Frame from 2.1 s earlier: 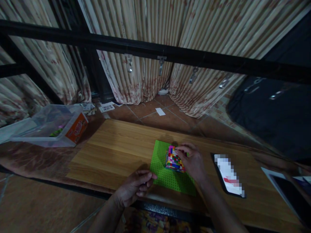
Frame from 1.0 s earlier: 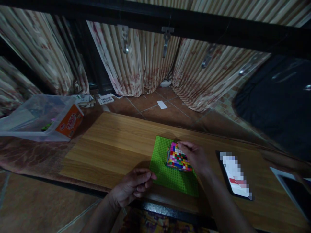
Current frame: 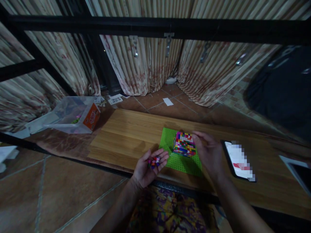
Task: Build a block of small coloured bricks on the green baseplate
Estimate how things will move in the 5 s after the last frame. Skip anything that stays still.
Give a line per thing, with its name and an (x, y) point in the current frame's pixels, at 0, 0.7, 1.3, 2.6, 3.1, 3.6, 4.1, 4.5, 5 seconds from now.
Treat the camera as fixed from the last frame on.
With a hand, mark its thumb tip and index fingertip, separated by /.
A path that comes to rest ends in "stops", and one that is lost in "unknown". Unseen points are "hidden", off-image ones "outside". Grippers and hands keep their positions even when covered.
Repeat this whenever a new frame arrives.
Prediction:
handful of small coloured bricks: (155, 162) (162, 168) hidden hidden hidden hidden (154, 160) stops
small red brick: hidden (167, 162) hidden (180, 133) (180, 133) (180, 133) hidden hidden hidden
left hand: (152, 149)/(163, 149) (160, 154)/(168, 158) (170, 162)/(169, 171) (159, 154)/(160, 157) (158, 154)/(160, 157) (158, 153)/(160, 156) (157, 152)/(159, 157) (157, 154)/(157, 160) (157, 151)/(159, 157)
right hand: (193, 137)/(190, 134) (171, 165)/(165, 162) (172, 165)/(168, 168) (182, 133)/(181, 135) (180, 134)/(181, 132) (180, 135)/(180, 131) (175, 147)/(171, 144) (160, 156)/(155, 156) (173, 154)/(168, 153)

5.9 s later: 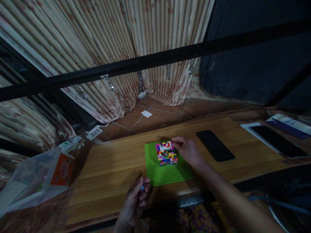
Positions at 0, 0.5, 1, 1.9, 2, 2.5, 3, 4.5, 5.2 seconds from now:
handful of small coloured bricks: (142, 188) (142, 188) (143, 188) (146, 199) (147, 199) (147, 198) hidden hidden hidden
small light blue brick: hidden hidden hidden (151, 189) (151, 189) (153, 189) (159, 167) (155, 147) hidden
left hand: (143, 178)/(149, 181) (143, 178)/(149, 181) (143, 177)/(149, 181) (137, 180)/(152, 176) (136, 181)/(152, 176) (137, 179)/(154, 174) (141, 177)/(145, 176) (154, 153)/(157, 147) (147, 169)/(149, 168)
right hand: (174, 143)/(171, 141) (172, 139)/(170, 141) (170, 141)/(167, 144) (160, 184)/(154, 182) (157, 189)/(149, 187) (156, 188)/(152, 191) (162, 169)/(159, 169) (155, 144)/(156, 148) (200, 140)/(208, 134)

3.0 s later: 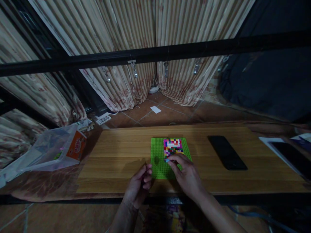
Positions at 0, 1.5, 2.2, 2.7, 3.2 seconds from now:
small light blue brick: (167, 160) (164, 141) hidden hidden hidden
left hand: (147, 166)/(151, 166) (164, 147)/(166, 142) (155, 160)/(156, 160) unknown
right hand: (171, 162)/(167, 162) (165, 139)/(165, 143) (214, 143)/(223, 139) (214, 151)/(231, 149) (215, 151)/(232, 148)

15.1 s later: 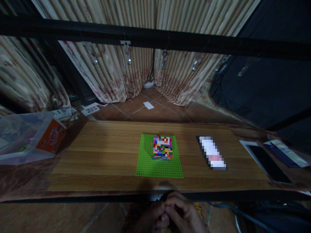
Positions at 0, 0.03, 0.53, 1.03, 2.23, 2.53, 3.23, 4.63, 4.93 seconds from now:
right hand: (167, 207)/(165, 213) (167, 206)/(165, 212) (164, 144)/(162, 143) (158, 141)/(157, 140) (156, 142)/(155, 139) (156, 142)/(156, 139) (157, 140)/(156, 138) (156, 143)/(156, 138) (159, 163)/(156, 137)

